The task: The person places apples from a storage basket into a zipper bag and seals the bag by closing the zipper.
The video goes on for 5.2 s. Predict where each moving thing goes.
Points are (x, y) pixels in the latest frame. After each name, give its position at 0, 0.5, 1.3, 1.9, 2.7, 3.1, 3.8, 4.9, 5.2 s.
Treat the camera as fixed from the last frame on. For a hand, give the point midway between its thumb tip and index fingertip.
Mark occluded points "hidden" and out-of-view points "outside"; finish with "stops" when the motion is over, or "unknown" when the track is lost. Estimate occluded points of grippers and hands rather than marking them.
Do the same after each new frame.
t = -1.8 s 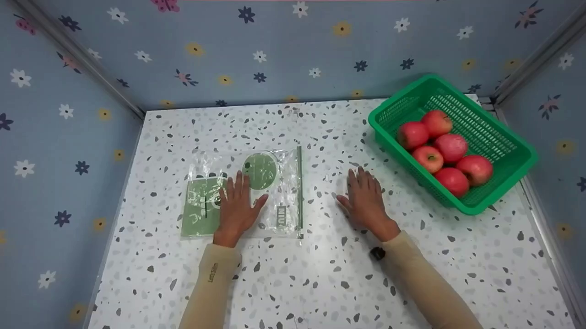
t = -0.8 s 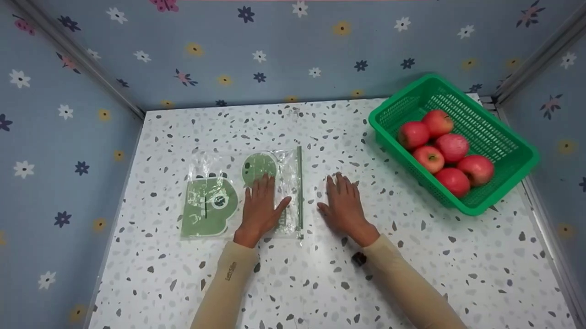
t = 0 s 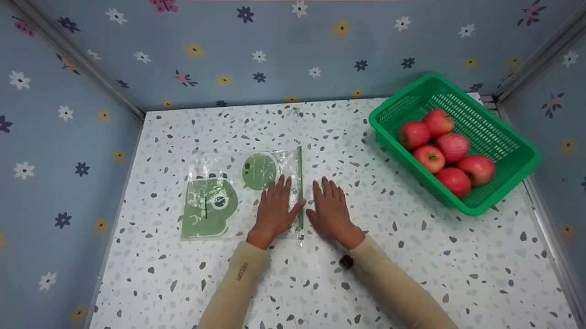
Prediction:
clear zipper bag with green dinosaur print: (243, 194) (243, 194) (243, 194) (247, 193) (256, 192) (260, 188) (270, 181) stops
left hand: (290, 185) (295, 185) (291, 183) (289, 182) (295, 190) (297, 184) (298, 176) (311, 180) (311, 181)
right hand: (305, 191) (302, 193) (299, 191) (300, 191) (308, 187) (313, 185) (321, 182) (331, 176) (340, 171)

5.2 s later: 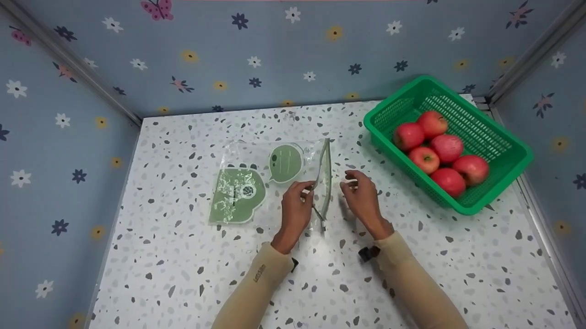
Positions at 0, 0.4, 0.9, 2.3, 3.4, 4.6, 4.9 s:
right hand: (336, 173) (345, 169) (364, 159) (403, 131) (404, 123) (398, 135) (398, 132)

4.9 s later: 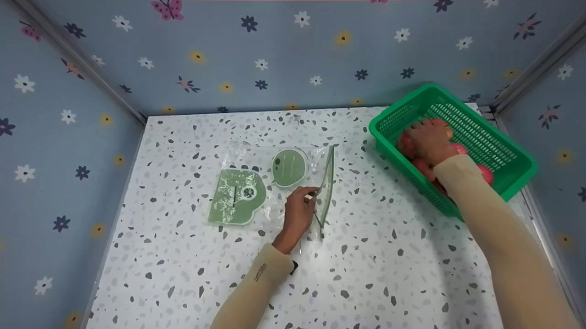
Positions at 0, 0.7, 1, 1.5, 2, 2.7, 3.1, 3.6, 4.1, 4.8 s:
red apple: (411, 143) (411, 142) (413, 139) (414, 136) (420, 133) (398, 144) (382, 156) (365, 169) (347, 181) (335, 188)
right hand: (403, 139) (407, 140) (405, 133) (406, 132) (414, 129) (393, 141) (377, 153) (360, 166) (343, 177) (330, 184)

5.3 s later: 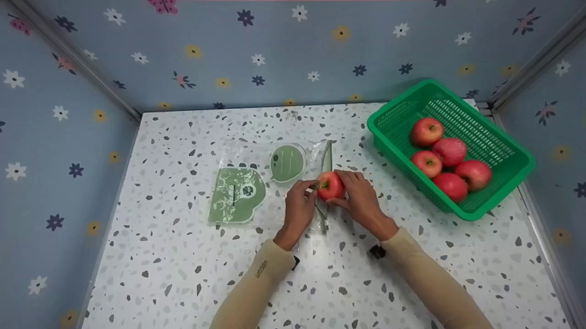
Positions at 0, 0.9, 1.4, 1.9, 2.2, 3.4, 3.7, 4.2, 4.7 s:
red apple: (330, 186) (325, 183) (324, 182) (321, 182) (318, 181) (309, 179) stops
right hand: (324, 181) (322, 179) (322, 180) (322, 181) (320, 180) (319, 179) (333, 171) (370, 157) (411, 145)

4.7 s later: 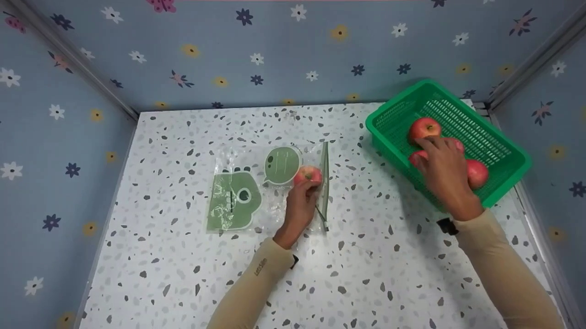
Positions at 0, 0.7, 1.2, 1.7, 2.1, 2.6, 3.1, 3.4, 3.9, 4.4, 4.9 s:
red apple: (422, 162) (422, 162) (421, 163) (421, 163) (422, 163) (427, 157) (430, 148) (422, 148) (404, 152) (381, 166) (363, 179)
right hand: (409, 144) (417, 149) (411, 154) (410, 153) (411, 155) (421, 153) (425, 146) (419, 144) (400, 150) (375, 162) (358, 175)

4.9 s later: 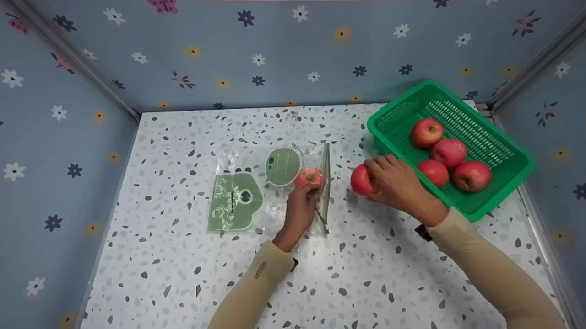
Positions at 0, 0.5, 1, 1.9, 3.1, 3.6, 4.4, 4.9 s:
red apple: (364, 180) (348, 186) (338, 189) (332, 193) (331, 192) (328, 191) (324, 189) (318, 188)
right hand: (360, 176) (343, 182) (332, 184) (323, 188) (326, 190) (325, 187) (325, 186) (318, 184)

